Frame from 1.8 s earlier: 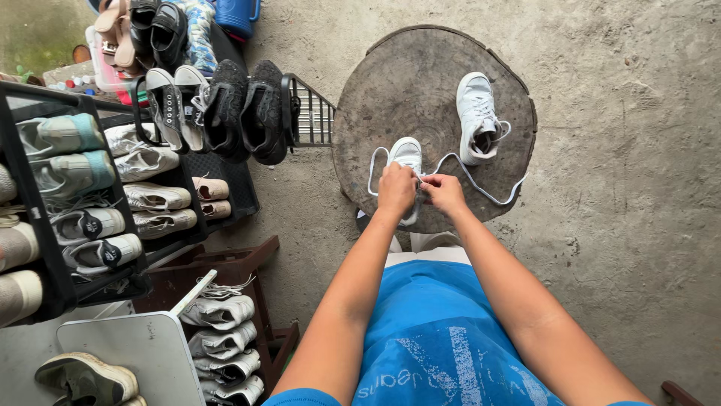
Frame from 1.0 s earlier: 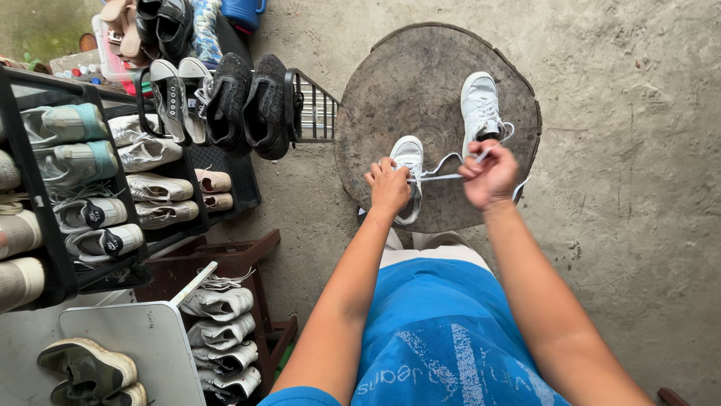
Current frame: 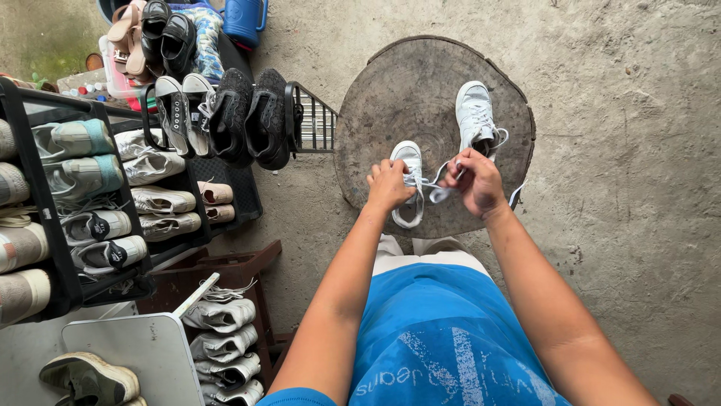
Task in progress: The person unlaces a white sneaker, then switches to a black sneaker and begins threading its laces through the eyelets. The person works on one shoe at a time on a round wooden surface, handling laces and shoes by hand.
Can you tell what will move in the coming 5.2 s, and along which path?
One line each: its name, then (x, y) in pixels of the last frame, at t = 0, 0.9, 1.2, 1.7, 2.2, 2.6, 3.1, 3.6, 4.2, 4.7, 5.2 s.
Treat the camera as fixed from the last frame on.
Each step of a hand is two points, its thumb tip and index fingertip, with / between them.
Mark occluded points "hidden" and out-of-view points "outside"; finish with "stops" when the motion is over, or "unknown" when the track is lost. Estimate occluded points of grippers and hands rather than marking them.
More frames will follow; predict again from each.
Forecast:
white shoelace: (435, 184) (421, 178) (427, 180) (421, 179) (424, 175) (443, 203) (422, 175) (410, 163) (404, 160) (411, 173) (401, 176)
left hand: (412, 190)/(405, 171) (410, 180)/(406, 177) (414, 183)/(407, 174) (403, 185)/(397, 179) (402, 185)/(395, 179) (401, 185)/(393, 180) (405, 186)/(397, 182) (402, 183)/(393, 178) (397, 180)/(391, 178) (393, 185)/(395, 179) (392, 186)/(392, 182)
right hand: (463, 157)/(460, 163) (418, 182)/(421, 180) (425, 177)/(423, 183) (423, 180)/(429, 182) (475, 177)/(477, 196) (552, 280)/(531, 273) (432, 164)/(426, 161) (410, 131)/(412, 132) (391, 115)/(395, 113) (416, 187)/(417, 183) (402, 183)/(407, 182)

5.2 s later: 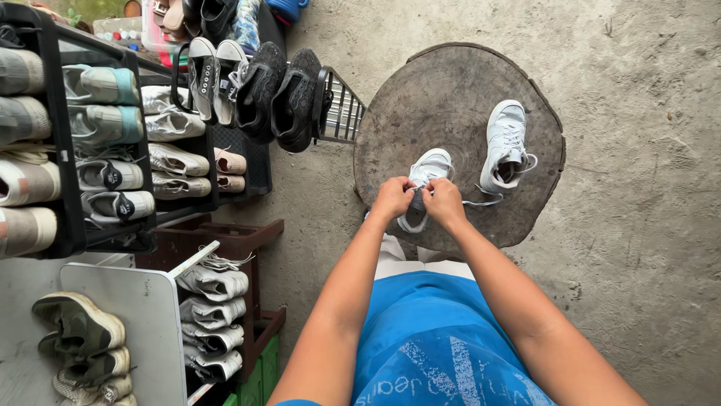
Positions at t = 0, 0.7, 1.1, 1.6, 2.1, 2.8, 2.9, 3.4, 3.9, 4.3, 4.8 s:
white sneaker: (425, 188) (417, 191) (424, 197) (416, 199) (409, 201) (410, 187) (411, 187) (420, 188) stops
white shoelace: (424, 184) (419, 183) (433, 206) (391, 228) (421, 213) (425, 193) (426, 193) (447, 204) (432, 192) (450, 203) (434, 190)
left hand: (412, 192)/(413, 188) (400, 161)/(403, 166) (422, 179)/(423, 176) (415, 215)/(412, 205) (439, 190)/(446, 181) (422, 198)/(420, 194) (420, 195)/(419, 193) (409, 195)/(418, 177) (417, 200)/(405, 180) (411, 200)/(402, 193) (418, 196)/(409, 191)
right hand: (423, 191)/(428, 191) (424, 204)/(426, 196) (426, 205)/(434, 198) (416, 195)/(429, 187) (427, 200)/(428, 195) (426, 200)/(425, 196) (429, 201)/(425, 196) (488, 186)/(481, 186) (434, 199)/(436, 197) (487, 219)/(495, 218) (434, 195)/(436, 188)

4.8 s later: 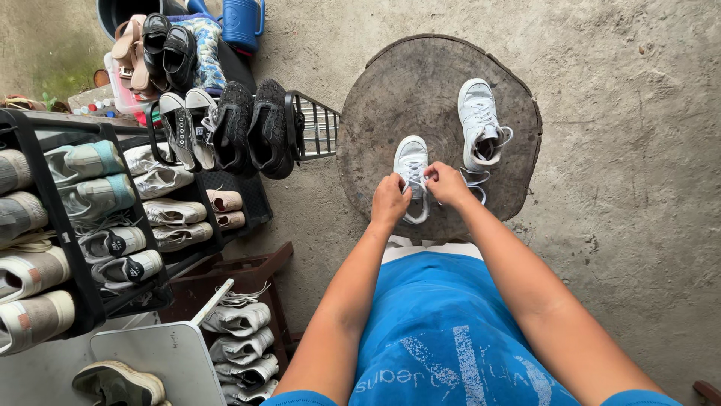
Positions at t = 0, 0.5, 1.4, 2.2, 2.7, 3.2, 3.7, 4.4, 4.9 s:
white sneaker: (412, 179) (413, 182) (409, 178) (408, 181) (409, 180) (407, 182) (407, 184) (406, 162) (404, 179)
white shoelace: (426, 178) (435, 181) (411, 181) (407, 181) (407, 181) (392, 181) (385, 189) (434, 208) (411, 186)
left hand: (410, 189)/(401, 186) (404, 188)/(400, 184) (397, 183)/(395, 183) (391, 183)/(394, 185) (393, 183)/(399, 184) (333, 160)/(337, 159) (311, 131)/(318, 129) (432, 192)/(438, 177) (407, 196)/(397, 185)
right hand: (427, 183)/(427, 175) (455, 167)/(448, 178) (413, 185)/(411, 180) (406, 185)/(409, 182) (403, 184)/(407, 182) (410, 193)/(414, 179) (415, 200)/(424, 169) (406, 204)/(413, 186) (407, 201)/(399, 197)

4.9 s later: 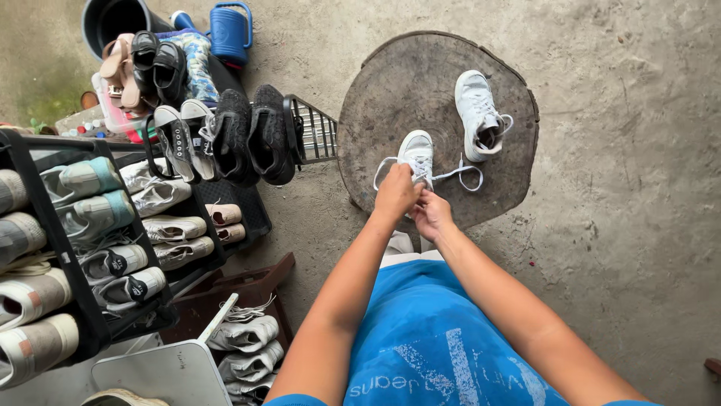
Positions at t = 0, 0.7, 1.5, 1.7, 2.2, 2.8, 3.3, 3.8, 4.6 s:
white sneaker: (416, 169) (424, 170) (424, 167) (422, 167) (427, 164) (433, 165) (426, 166) stops
white shoelace: (424, 174) (430, 174) (433, 169) (433, 169) (437, 166) (441, 169) (436, 168) (429, 166) (428, 167)
left hand: (420, 185)/(409, 174) (416, 185)/(416, 187) (427, 179)/(424, 178) (423, 183)/(423, 181) (430, 182)/(431, 179) (434, 183)/(430, 179) (432, 185)/(428, 183) stops
right hand: (419, 192)/(410, 188) (434, 184)/(429, 185) (437, 184)/(432, 183) (437, 184)/(433, 183) (442, 182)/(435, 181) (442, 183)/(440, 184) (433, 188)/(437, 178) stops

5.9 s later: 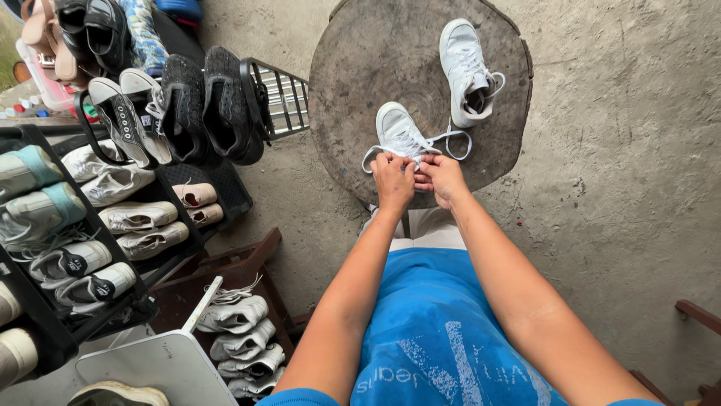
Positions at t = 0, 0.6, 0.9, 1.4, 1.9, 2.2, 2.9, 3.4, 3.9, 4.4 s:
white sneaker: (403, 143) (404, 144) (406, 145) (411, 147) (414, 140) (413, 139) (419, 140) (415, 141) stops
white shoelace: (410, 147) (412, 146) (414, 147) (431, 148) (433, 149) (435, 146) (444, 147) (433, 145) (439, 145) (431, 151)
left hand: (413, 165)/(410, 162) (415, 174)/(412, 164) (415, 175)/(411, 159) (433, 163)/(430, 148) (433, 156)/(429, 155) (435, 156)/(429, 154) (408, 159)/(411, 143) (402, 166)/(389, 153) (413, 165)/(415, 152) (416, 163)/(412, 174)
right hand: (422, 163)/(419, 160) (424, 163)/(426, 160) (426, 162)/(429, 160) (446, 149)/(447, 145) (439, 157)/(440, 150) (441, 154)/(439, 147) (491, 142)/(488, 139) (437, 155)/(438, 154) (455, 154)/(455, 137) (435, 154)/(434, 150)

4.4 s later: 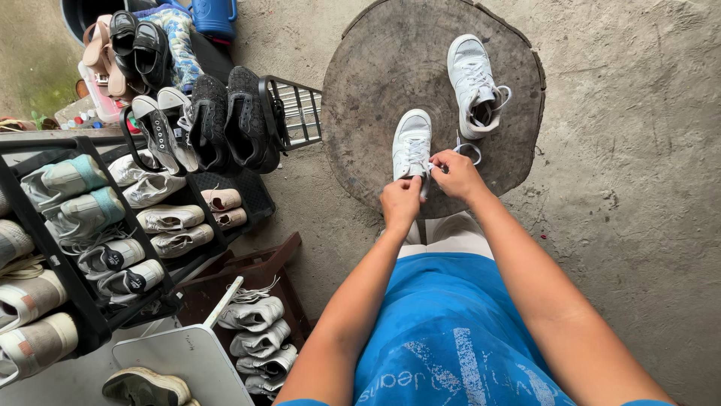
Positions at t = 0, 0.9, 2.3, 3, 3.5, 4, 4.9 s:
white sneaker: (411, 155) (406, 155) (409, 144) (398, 137) (398, 165) (404, 192) (432, 192)
white shoelace: (430, 164) (424, 177) (408, 163) (395, 158) (389, 190) (388, 216) (415, 204)
left hand: (416, 175)/(412, 186) (393, 161)/(388, 168) (390, 170)/(382, 155) (380, 176)/(372, 151) (384, 191)/(369, 170) (385, 209)/(372, 180) (405, 217)/(402, 188)
right hand: (434, 167)/(433, 162) (462, 172)/(453, 187) (414, 185)/(415, 179) (405, 183)/(408, 178) (400, 213)/(396, 208) (399, 240)/(390, 232) (412, 238)/(412, 234)

